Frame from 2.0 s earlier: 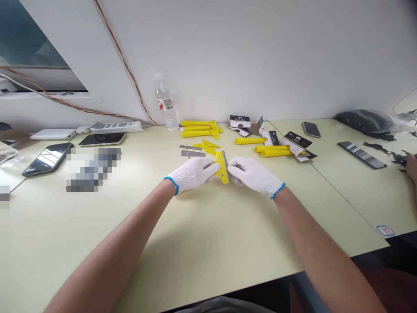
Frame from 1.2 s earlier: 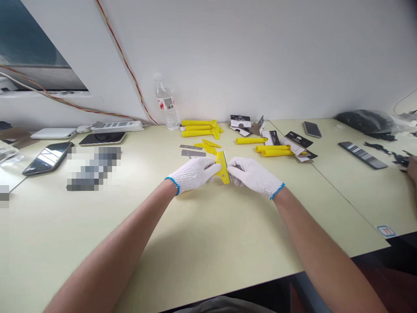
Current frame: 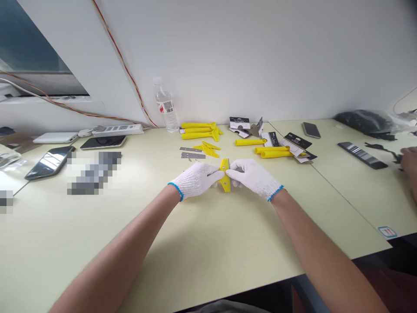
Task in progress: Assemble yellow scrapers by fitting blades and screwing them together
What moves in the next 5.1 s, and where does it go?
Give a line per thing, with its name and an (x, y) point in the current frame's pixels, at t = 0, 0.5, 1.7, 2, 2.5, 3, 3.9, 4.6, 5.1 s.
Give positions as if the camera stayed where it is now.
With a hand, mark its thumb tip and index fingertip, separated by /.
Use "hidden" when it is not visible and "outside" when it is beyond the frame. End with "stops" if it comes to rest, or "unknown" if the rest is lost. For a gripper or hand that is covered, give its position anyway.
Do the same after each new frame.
yellow scraper with blade: (225, 177) (224, 173) (222, 171) (222, 171) (222, 171) (222, 170) (225, 166) (224, 170) (223, 170)
left hand: (223, 174)/(214, 185) (223, 170)/(213, 184) (220, 170)/(211, 182) (222, 169)/(211, 182) (222, 170)/(211, 181) (221, 169)/(209, 181) (218, 170)/(226, 160) (217, 170)/(224, 160) (217, 170)/(222, 162)
right hand: (228, 170)/(230, 179) (226, 171)/(228, 177) (226, 173)/(229, 181) (228, 173)/(228, 181) (230, 174)/(227, 181) (226, 174)/(226, 181) (226, 166)/(231, 177) (223, 182)/(231, 191) unknown

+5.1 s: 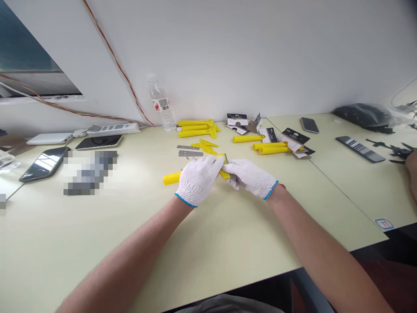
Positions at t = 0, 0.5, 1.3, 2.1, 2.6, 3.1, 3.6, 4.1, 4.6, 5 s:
yellow scraper with blade: (220, 168) (218, 165) (187, 145) (195, 150) (199, 153) (202, 154) (202, 154) (201, 155) (203, 152) (203, 150)
left hand: (214, 168)/(220, 160) (213, 167)/(218, 160) (202, 151)/(198, 156) (206, 155)/(202, 162) (211, 161)/(206, 166) unknown

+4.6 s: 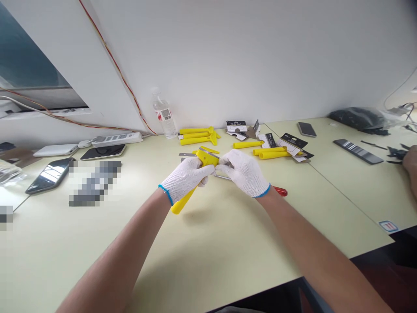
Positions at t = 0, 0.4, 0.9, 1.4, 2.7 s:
yellow scraper with blade: (205, 160) (206, 158) (206, 160) (209, 164) (189, 160)
red-handled screwdriver: (276, 190) (276, 190) (276, 190) hidden (247, 183)
left hand: (213, 171)/(205, 180) (211, 170)/(202, 179) (209, 174)/(200, 180) (214, 180)/(206, 186) (201, 164)/(198, 168)
right hand: (232, 154)/(222, 166) (281, 154)/(260, 170) (368, 139)/(356, 154) (223, 159)/(225, 168) (259, 173)/(262, 179)

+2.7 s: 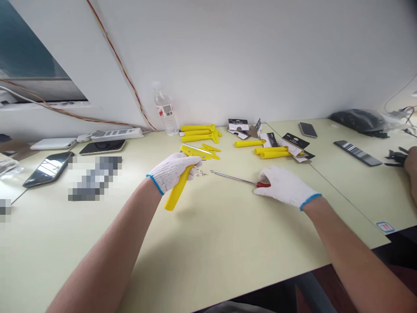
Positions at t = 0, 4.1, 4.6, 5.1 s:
yellow scraper with blade: (192, 156) (173, 147) (176, 147) (180, 147)
red-handled screwdriver: (249, 182) hidden hidden (223, 169)
left hand: (203, 161)/(200, 165) (187, 146)/(185, 146) unknown

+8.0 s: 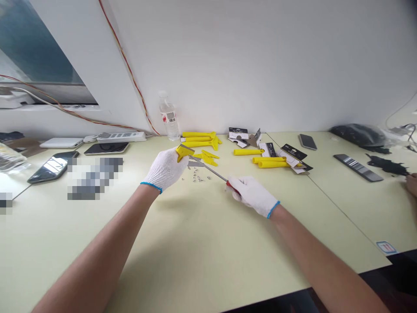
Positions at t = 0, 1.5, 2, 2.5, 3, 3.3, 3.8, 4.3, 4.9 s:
right hand: (228, 177)/(230, 191) (228, 182)/(229, 182) (225, 183)/(232, 184) (225, 184)/(228, 187) (225, 186)/(227, 187) (228, 180)/(230, 187) (227, 183)/(231, 185) stops

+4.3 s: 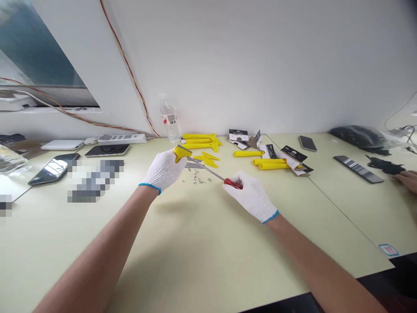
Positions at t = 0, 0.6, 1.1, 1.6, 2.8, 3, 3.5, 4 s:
right hand: (225, 186)/(229, 186) (226, 183)/(229, 185) (225, 186)/(223, 194) (228, 180)/(229, 190) (224, 184)/(229, 186) (239, 178)/(233, 180) (358, 147)/(345, 185) (229, 178)/(234, 195)

